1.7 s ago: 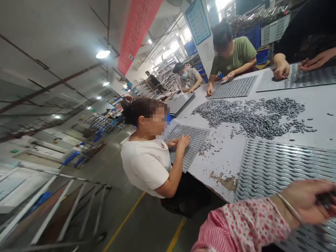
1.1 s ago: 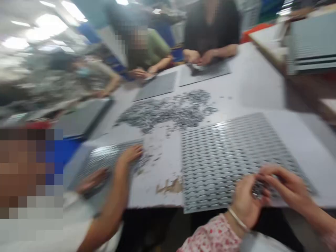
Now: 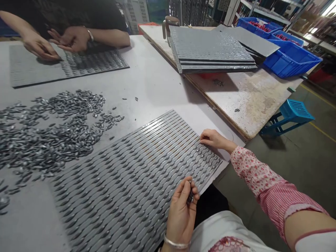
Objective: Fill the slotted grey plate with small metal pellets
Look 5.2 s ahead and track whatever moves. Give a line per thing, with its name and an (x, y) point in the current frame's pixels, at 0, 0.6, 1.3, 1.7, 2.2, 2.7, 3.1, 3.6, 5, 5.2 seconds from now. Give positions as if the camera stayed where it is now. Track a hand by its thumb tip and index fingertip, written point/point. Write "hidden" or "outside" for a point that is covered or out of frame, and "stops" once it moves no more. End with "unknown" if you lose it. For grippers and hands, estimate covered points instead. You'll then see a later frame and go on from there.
handful of small metal pellets: (190, 196) (187, 193) (186, 197) (186, 195) (184, 193) (187, 199) (187, 197) (189, 198) (186, 190) (186, 190)
left hand: (190, 183)/(189, 179) (184, 181)/(187, 177) (184, 186)/(184, 180) (184, 185)/(185, 179) (180, 182)/(182, 173) (186, 183)/(186, 183) (185, 185)/(186, 180) (188, 184)/(187, 180) (181, 179)/(185, 171) (182, 181)/(185, 172)
right hand: (201, 141)/(203, 142) (187, 163)/(187, 163) (181, 157)/(181, 159) (180, 157)/(181, 158) (185, 184)/(183, 183) (187, 188)/(188, 184) (189, 150)/(186, 151) (187, 152)/(187, 153) (188, 185)/(184, 179) (187, 184)/(187, 182)

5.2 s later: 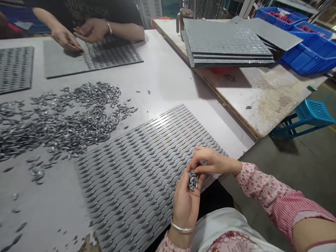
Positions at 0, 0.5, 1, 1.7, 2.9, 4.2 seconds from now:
left hand: (189, 172)/(192, 164) (197, 174)/(197, 169) (195, 173)/(194, 170) (184, 174)/(187, 166) (187, 173)/(188, 168) (189, 169)/(192, 164)
right hand: (194, 175)/(194, 173) (208, 133)/(206, 134) (203, 149)/(203, 149) (191, 175)/(192, 174) (190, 159)/(192, 160) (197, 154)/(196, 155)

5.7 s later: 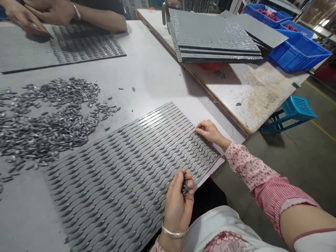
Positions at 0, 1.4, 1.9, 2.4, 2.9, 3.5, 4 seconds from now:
handful of small metal pellets: (185, 186) (184, 188) (181, 189) (177, 186) (178, 188) (179, 186) (179, 185)
left hand: (183, 173)/(185, 171) (182, 173)/(182, 170) (177, 172)/(179, 170) (174, 178)/(175, 173) (175, 174)/(176, 171) (177, 175)/(178, 169) (177, 175)/(178, 167)
right hand: (197, 129)/(198, 131) (200, 133)/(203, 134) (179, 171)/(182, 169) (173, 144)/(176, 144) (174, 143)/(175, 144) (180, 140)/(180, 140) (179, 140)/(181, 141)

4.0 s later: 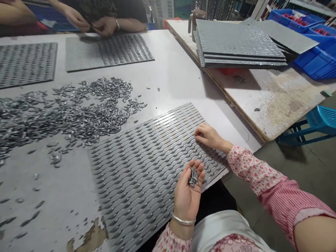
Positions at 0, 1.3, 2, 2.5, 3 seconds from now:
right hand: (195, 138)/(197, 138) (199, 144)/(199, 142) (209, 128)/(208, 128) (208, 128)/(210, 128) (192, 165)/(193, 164)

